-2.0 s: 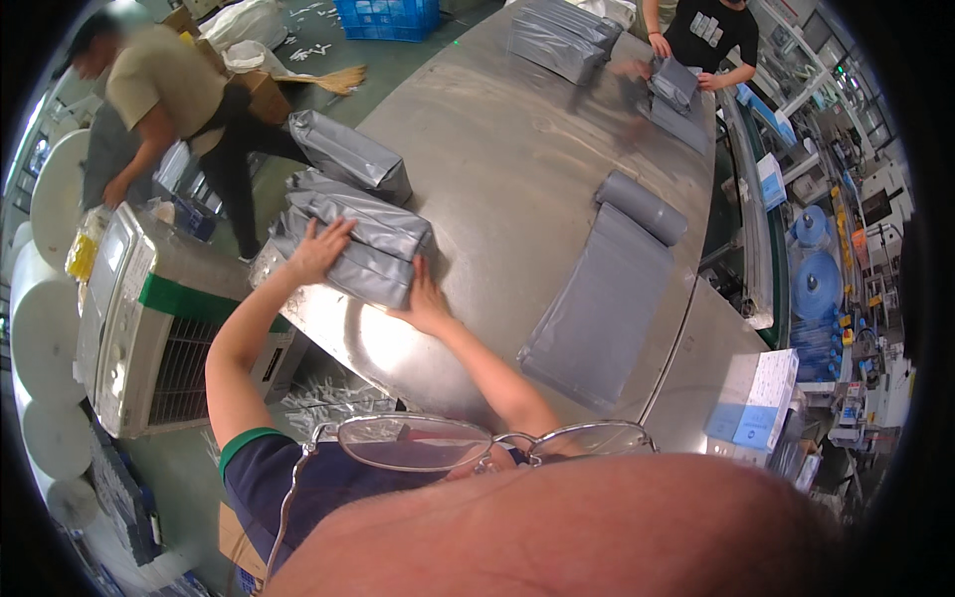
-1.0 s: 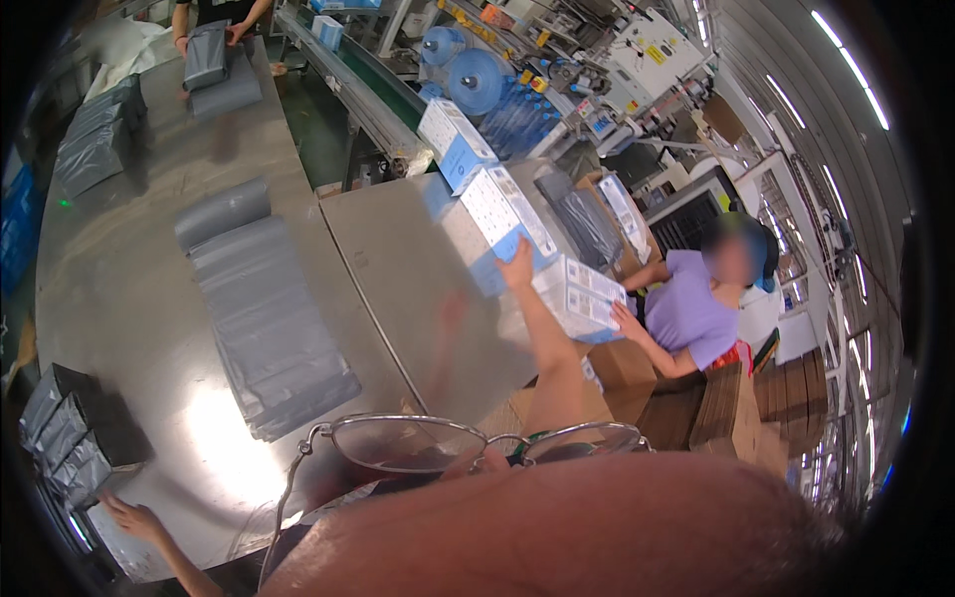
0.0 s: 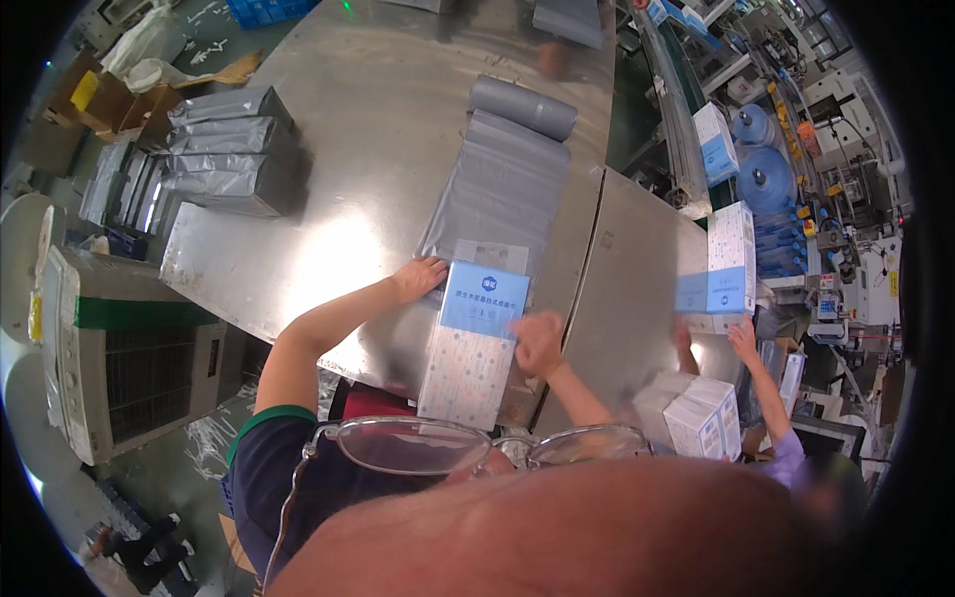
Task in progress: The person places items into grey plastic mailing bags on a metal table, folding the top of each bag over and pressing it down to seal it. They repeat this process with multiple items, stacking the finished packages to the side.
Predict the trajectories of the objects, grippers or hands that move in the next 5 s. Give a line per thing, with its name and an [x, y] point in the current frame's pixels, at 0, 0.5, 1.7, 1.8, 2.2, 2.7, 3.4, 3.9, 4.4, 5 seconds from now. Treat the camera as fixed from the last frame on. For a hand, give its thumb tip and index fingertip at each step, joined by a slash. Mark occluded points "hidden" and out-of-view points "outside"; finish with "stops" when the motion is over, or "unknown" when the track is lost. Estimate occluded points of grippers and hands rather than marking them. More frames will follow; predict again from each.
grey plastic mailing bag: [500, 201] [501, 204] [479, 254] [480, 255] [482, 254] [491, 238] [264, 264] [219, 210] [203, 201] [214, 206]
blue and white tissue pack: [715, 145] [715, 145] [715, 145] [715, 145] [715, 145] [715, 145] [715, 145] [715, 145] [706, 272] [476, 306]
left hand: [436, 280]/[443, 272] [486, 269]/[478, 264] [405, 340]/[399, 344] [404, 341]/[402, 347] [396, 333]/[408, 319] [430, 262]/[415, 282] [222, 261]/[235, 226] [195, 204]/[194, 181] [270, 225]/[266, 190] [410, 249]/[414, 238]
right hand: [520, 335]/[512, 318] [500, 274]/[509, 257] [447, 368]/[453, 364] [423, 344]/[428, 342] [509, 445]/[508, 423] [530, 316]/[528, 321] [425, 340]/[438, 300] [600, 342]/[624, 327] [695, 278]/[729, 282] [553, 327]/[534, 309]

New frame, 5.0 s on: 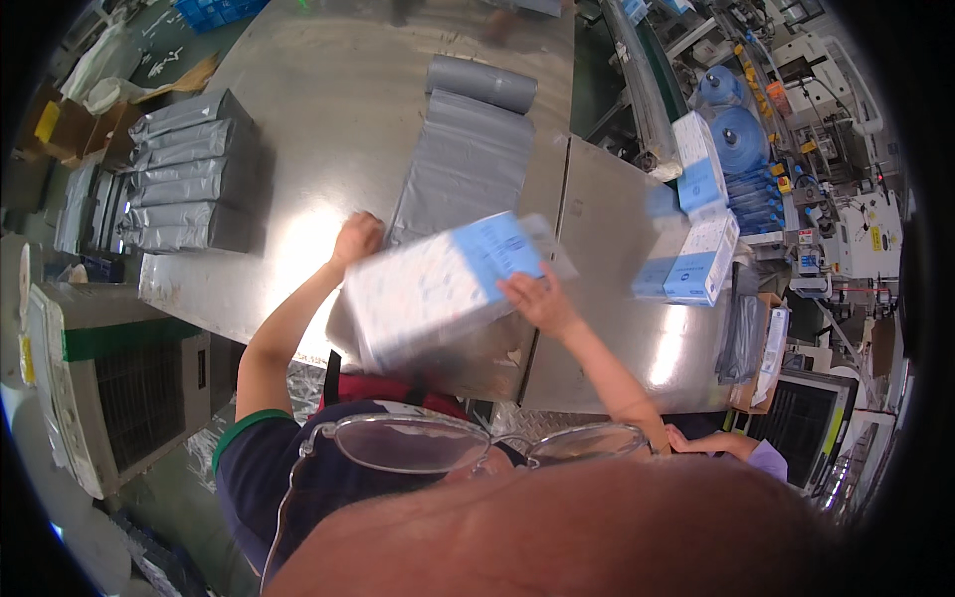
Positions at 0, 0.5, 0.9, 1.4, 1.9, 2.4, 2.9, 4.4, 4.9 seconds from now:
blue and white tissue pack: [445, 287] [431, 319] [428, 328] [428, 328] hidden hidden hidden hidden hidden
grey plastic mailing bag: [466, 172] [461, 184] [465, 188] [460, 203] [462, 206] [456, 218] [454, 231] [373, 263] [224, 349]
left hand: [376, 237]/[379, 226] [415, 276]/[419, 262] [441, 242]/[439, 237] [392, 282]/[394, 280] [378, 298]/[376, 300] [381, 310]/[382, 318] [366, 324]/[371, 309] [374, 263]/[366, 234] [219, 369]/[216, 321]
right hand: [527, 298]/[506, 282] [478, 268]/[480, 260] [466, 249]/[475, 224] [490, 292]/[492, 286] [454, 303]/[456, 299] [396, 309]/[397, 312] [487, 441]/[487, 433] [451, 268]/[455, 251] [626, 235]/[640, 209]

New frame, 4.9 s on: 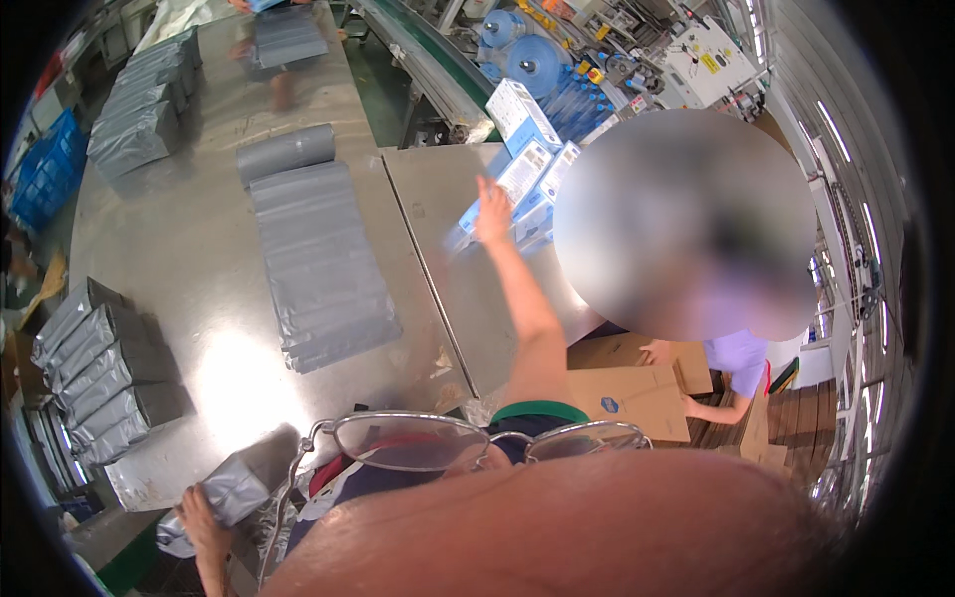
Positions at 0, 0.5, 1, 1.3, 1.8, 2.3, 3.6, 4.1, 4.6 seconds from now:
grey plastic mailing bag: [216, 504] [136, 468] [128, 457] stops
blue and white tissue pack: [507, 187] [515, 197] [432, 218] [396, 311] [349, 336] [355, 297] hidden hidden hidden
grey plastic mailing bag: [324, 272] [324, 272] [324, 272] [324, 272] [316, 242] [327, 222] [325, 307] [325, 309] [327, 294]
left hand: [225, 525]/[195, 486] [134, 467]/[121, 440] [208, 381]/[198, 366] [269, 342]/[266, 339] [323, 323]/[321, 313] [338, 297]/[335, 289] [318, 394]/[308, 406] [323, 410]/[329, 412] [304, 380]/[303, 370]
right hand: [483, 208]/[483, 179] [508, 209]/[488, 183] [452, 235]/[430, 201] [417, 253]/[409, 231] [370, 298]/[367, 297] [384, 274]/[384, 252] [439, 405]/[440, 399] [344, 393]/[351, 392] [405, 355]/[400, 349]

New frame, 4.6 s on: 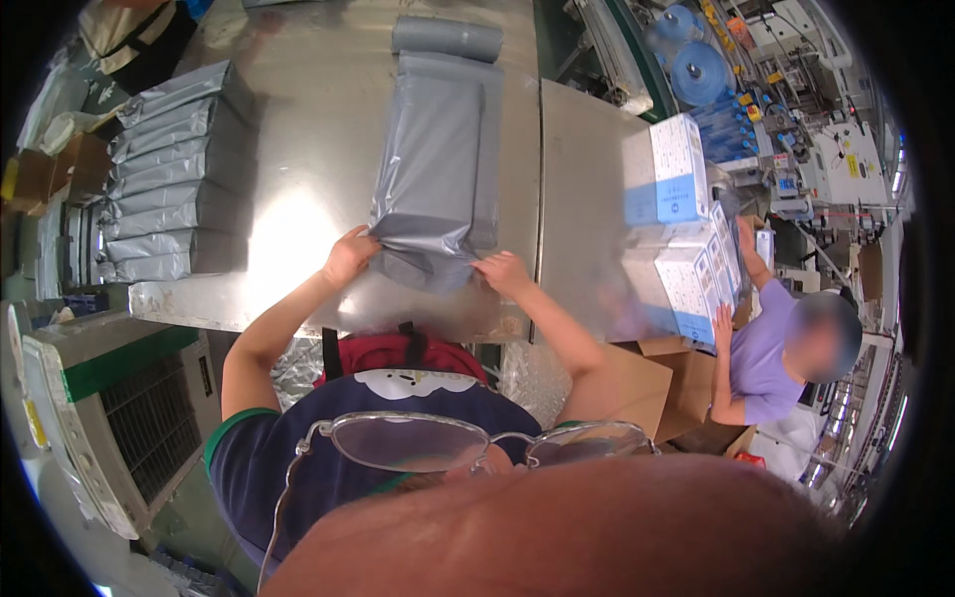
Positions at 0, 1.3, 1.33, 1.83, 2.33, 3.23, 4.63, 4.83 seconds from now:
grey plastic mailing bag: [436, 179] [146, 282] [136, 285] hidden hidden hidden hidden hidden
blue and white tissue pack: [679, 167] [679, 167] [679, 167] [679, 223] [500, 179] [431, 286] hidden hidden
grey plastic mailing bag: hidden [440, 161] [440, 161] [440, 161] [440, 161] [448, 133] [438, 192] [440, 189]
left hand: [373, 254]/[376, 244] [123, 284]/[121, 284] [135, 287]/[131, 284] [373, 292]/[372, 289] [329, 220]/[329, 216] [424, 195]/[424, 186] [376, 303]/[378, 303] [371, 284]/[377, 275]
right hand: [481, 270]/[478, 262] [375, 292]/[367, 252] [399, 280]/[397, 245] [663, 236]/[699, 242] [577, 224]/[584, 188] [464, 189]/[472, 158] [430, 304]/[436, 304] [506, 361]/[501, 349]

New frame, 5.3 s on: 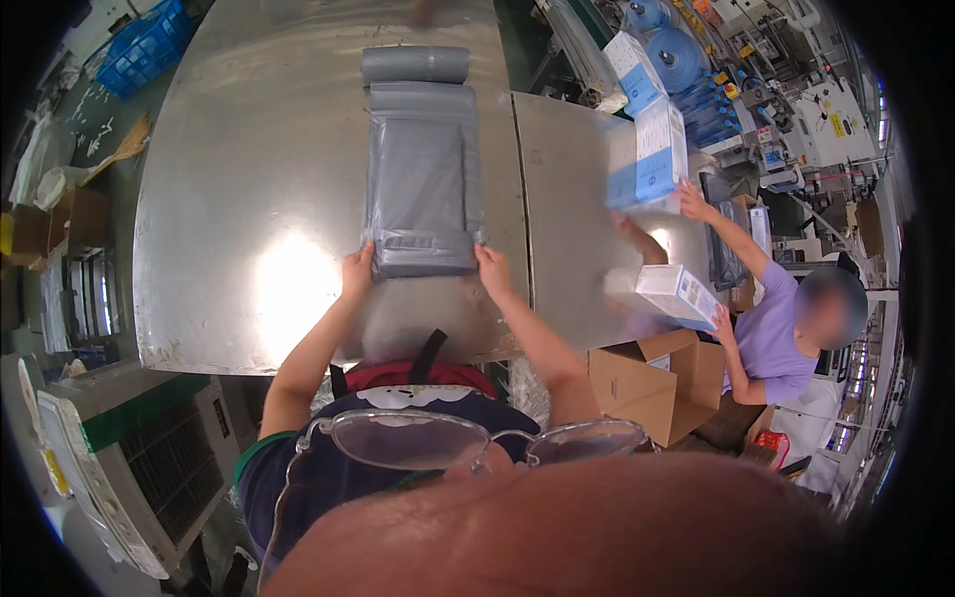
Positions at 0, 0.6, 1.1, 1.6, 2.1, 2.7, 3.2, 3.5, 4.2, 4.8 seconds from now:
grey plastic mailing bag: [422, 197] [276, 213] [202, 224] stops
blue and white tissue pack: hidden outside outside outside outside [657, 169] [465, 239] [445, 293] [435, 301] [435, 301]
grey plastic mailing bag: hidden [440, 154] [440, 154] [440, 154] [440, 154] [440, 154] [440, 154] [417, 163] [426, 171] [429, 172]
left hand: [372, 244]/[372, 265] [215, 256]/[206, 209] [433, 151]/[443, 169] [514, 376]/[556, 358] [538, 333]/[568, 297] [624, 218]/[635, 180] [364, 240]/[366, 229] [398, 248]/[400, 240] [404, 236]/[401, 228] [401, 258]/[398, 259]
right hand: [475, 253]/[477, 263] [387, 299]/[383, 255] [531, 217]/[540, 201] [530, 208]/[537, 191] [600, 189]/[615, 170] [649, 190]/[671, 187] [527, 230]/[514, 213] [486, 241]/[483, 228] [490, 219]/[498, 192] [493, 252]/[493, 250]

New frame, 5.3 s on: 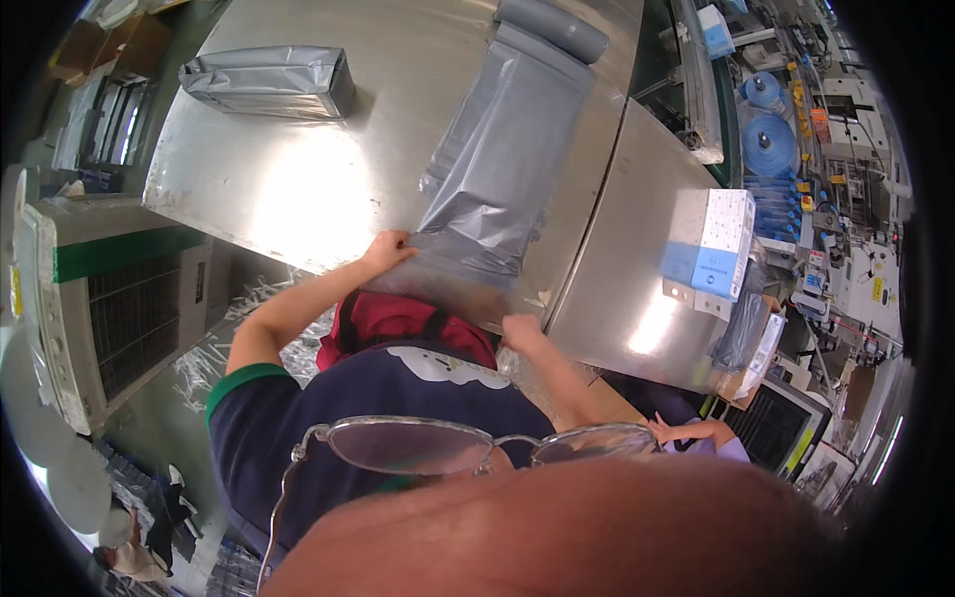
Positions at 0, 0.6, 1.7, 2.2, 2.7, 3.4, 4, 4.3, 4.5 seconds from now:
grey plastic mailing bag: [495, 167] [505, 164] [417, 157] [244, 112] stops
blue and white tissue pack: [724, 243] [724, 243] [724, 243] [724, 243] [693, 291] [486, 252] [474, 256] stops
grey plastic mailing bag: hidden hidden [526, 137] [526, 137] [526, 137] [526, 108] [518, 121] stops
left hand: [415, 250]/[407, 251] [395, 248]/[408, 231] [358, 172]/[353, 128] [226, 128]/[242, 80] [260, 127]/[274, 101] [444, 179]/[452, 172] [488, 175]/[487, 168] [467, 174]/[474, 165] [448, 164]/[447, 157]
right hand: [502, 324]/[508, 317] [509, 370]/[508, 361] [429, 240]/[453, 198] [638, 281]/[668, 274] [685, 301]/[719, 296] [532, 267]/[525, 251] [518, 179]/[533, 149] [543, 205]/[559, 184] [528, 205]/[532, 201]

